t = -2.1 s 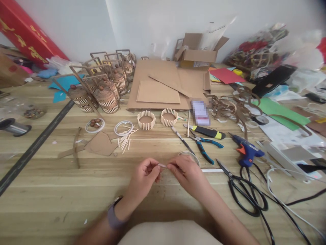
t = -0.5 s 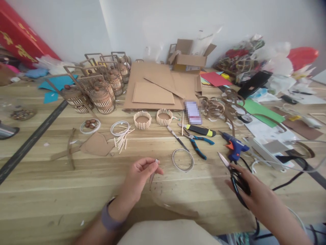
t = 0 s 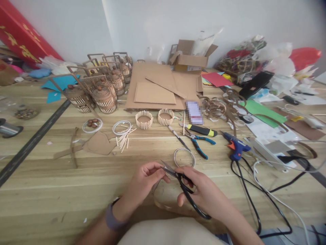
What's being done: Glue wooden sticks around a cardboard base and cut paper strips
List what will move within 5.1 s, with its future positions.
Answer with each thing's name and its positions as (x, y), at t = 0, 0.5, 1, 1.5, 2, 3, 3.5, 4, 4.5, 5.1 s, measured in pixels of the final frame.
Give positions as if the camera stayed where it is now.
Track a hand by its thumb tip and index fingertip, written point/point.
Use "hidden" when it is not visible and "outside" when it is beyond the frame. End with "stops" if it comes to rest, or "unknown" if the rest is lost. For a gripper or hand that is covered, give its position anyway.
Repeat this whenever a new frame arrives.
black scissors: (185, 186) (187, 187) (202, 182) (205, 190) (208, 192) (218, 176) (188, 173) (189, 182) (180, 178) (176, 187)
brown paper strip with white backing: (159, 201) (158, 204) (159, 198) (162, 203) (163, 204) (163, 192) (163, 189) (166, 176) (159, 161) (152, 154)
left hand: (168, 169)/(167, 173) (169, 170)/(169, 176) (170, 171)/(167, 178) (171, 181)/(170, 185) (172, 184)/(171, 187) (155, 172)/(148, 156) (155, 165)/(155, 163) (152, 170)/(167, 165) (163, 170)/(158, 148) (159, 164)/(145, 139)
right hand: (173, 194)/(173, 178) (176, 190)/(174, 184) (187, 187)/(186, 176) (191, 209)/(195, 191) (196, 214)/(200, 195) (196, 176)/(197, 172) (178, 171)/(178, 167) (178, 182)/(175, 172) (167, 180)/(171, 171) (161, 193)/(167, 182)

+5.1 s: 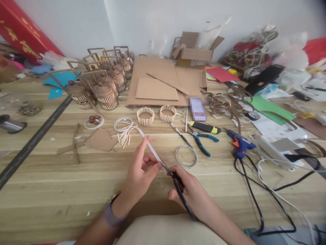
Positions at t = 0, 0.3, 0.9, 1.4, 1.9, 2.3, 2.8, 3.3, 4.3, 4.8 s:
brown paper strip with white backing: (153, 150) (152, 151) (152, 151) (154, 151) (155, 152) (153, 152) (152, 151) (152, 152) (154, 150) (174, 146)
left hand: (161, 161)/(147, 136) (161, 161)/(146, 135) (161, 161)/(146, 136) (164, 165)/(151, 138) (166, 167)/(152, 139) (156, 158)/(151, 144) (156, 157)/(151, 144) (153, 155)/(147, 142) (157, 161)/(156, 146) (169, 168)/(170, 169)
right hand: (162, 190)/(169, 179) (161, 187)/(169, 182) (162, 185)/(170, 184) (162, 188)/(170, 181) (162, 185)/(169, 182) (161, 185)/(170, 183) (164, 184)/(168, 184) (168, 177)/(171, 171) (165, 156)/(162, 155) (170, 151)/(172, 155)

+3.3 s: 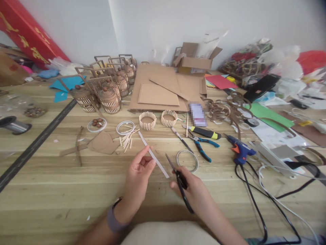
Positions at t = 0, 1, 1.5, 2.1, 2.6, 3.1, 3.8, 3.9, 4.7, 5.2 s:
brown paper strip with white backing: (154, 156) (156, 154) (175, 151) (180, 154) (177, 155) (190, 149) (191, 149) stops
left hand: (155, 159)/(149, 146) (159, 164)/(158, 150) (170, 172)/(171, 173) (167, 170)/(165, 171) (162, 163)/(159, 169) (165, 167)/(163, 172) (164, 168)/(162, 172) (163, 167)/(161, 170) (161, 169)/(162, 173) (160, 170)/(163, 174)
right hand: (170, 181)/(172, 176) (167, 160)/(164, 159) (172, 155)/(173, 159) (169, 159)/(171, 165) (167, 171)/(171, 177) (167, 163)/(168, 172) (166, 164)/(168, 172) (167, 165)/(165, 167) stops

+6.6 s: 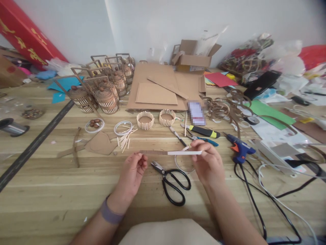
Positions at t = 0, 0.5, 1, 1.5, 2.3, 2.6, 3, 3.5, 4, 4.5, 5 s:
brown paper strip with white backing: (164, 153) (156, 144) (157, 143) (151, 147) (147, 135) (162, 128) (145, 148) (175, 136) (164, 150) (159, 150) (158, 150)
round basket of wooden sticks: (145, 120) (145, 120) (145, 120) (145, 120) (144, 120) (143, 123) (136, 144) (143, 147) (147, 142) (139, 141) (140, 142)
white tape backing strip: (185, 153) (194, 138) (216, 132) hidden hidden hidden hidden hidden hidden hidden hidden
left hand: (144, 154)/(141, 156) (136, 150)/(135, 150) (130, 152)/(133, 144) (133, 153)/(135, 140) (133, 149)/(136, 147) (133, 149)/(136, 147) (143, 153)/(141, 145) (137, 150)/(142, 143) (134, 140)/(142, 136) (132, 151)/(130, 134) (137, 148)/(130, 134)
right hand: (200, 150)/(200, 156) (199, 150)/(198, 153) (236, 133)/(233, 136) (196, 138)/(195, 136) (148, 130)/(149, 134) (145, 126)/(147, 130) (148, 152)/(151, 155) (172, 137)/(174, 139) (166, 149)/(170, 153) (164, 151)/(170, 156) (162, 152)/(168, 157)

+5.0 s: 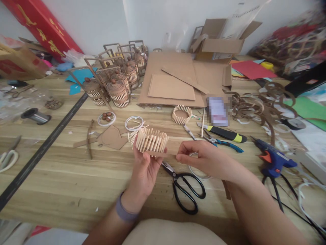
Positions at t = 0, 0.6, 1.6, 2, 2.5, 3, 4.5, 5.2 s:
brown paper strip with white backing: (172, 154) (171, 156) (165, 159) (165, 161) (164, 159) (162, 159) (159, 154) (160, 159)
round basket of wooden sticks: (151, 143) (153, 143) (157, 146) (158, 147) (156, 145) (155, 143) (144, 142) (150, 144)
left hand: (148, 151)/(140, 132) (147, 148)/(146, 134) (144, 145)/(153, 138) (144, 147)/(154, 139) (141, 146)/(142, 137) (146, 150)/(137, 139) (145, 150)/(130, 135) (138, 149)/(145, 140)
right hand: (176, 156)/(182, 162) (176, 157)/(181, 163) (171, 156)/(172, 159) (171, 156)/(172, 158) (169, 156)/(171, 157) (167, 156)/(169, 159) (167, 156)/(164, 148) (168, 154)/(169, 158)

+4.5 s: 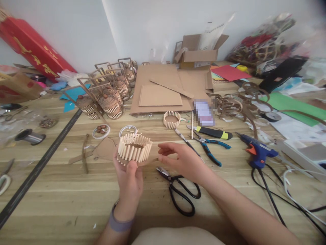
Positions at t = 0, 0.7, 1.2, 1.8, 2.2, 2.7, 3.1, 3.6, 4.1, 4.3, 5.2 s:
brown paper strip with white backing: (150, 159) (152, 164) (152, 161) (150, 165) (150, 167) (148, 165) (149, 161) (153, 166) (150, 161) (150, 163) (150, 160)
round basket of wooden sticks: (134, 150) (141, 150) (145, 147) (143, 149) (141, 151) (137, 151) (131, 148) (134, 147) (140, 150) (142, 150) (144, 146)
left hand: (135, 157)/(123, 144) (130, 156)/(137, 148) (131, 152)/(140, 141) (129, 156)/(128, 143) (136, 165)/(132, 145) (135, 162)/(130, 147) (122, 157)/(125, 143) (123, 153)/(125, 141) (126, 153)/(135, 140) (127, 154)/(137, 141) (133, 152)/(136, 144)
right hand: (158, 160)/(155, 153) (159, 158)/(160, 161) (158, 157)/(161, 162) (156, 162)/(158, 166) (155, 165)/(155, 168) (156, 165)/(151, 165) (162, 158)/(158, 155) (163, 169)/(166, 174) (160, 156)/(161, 159) stops

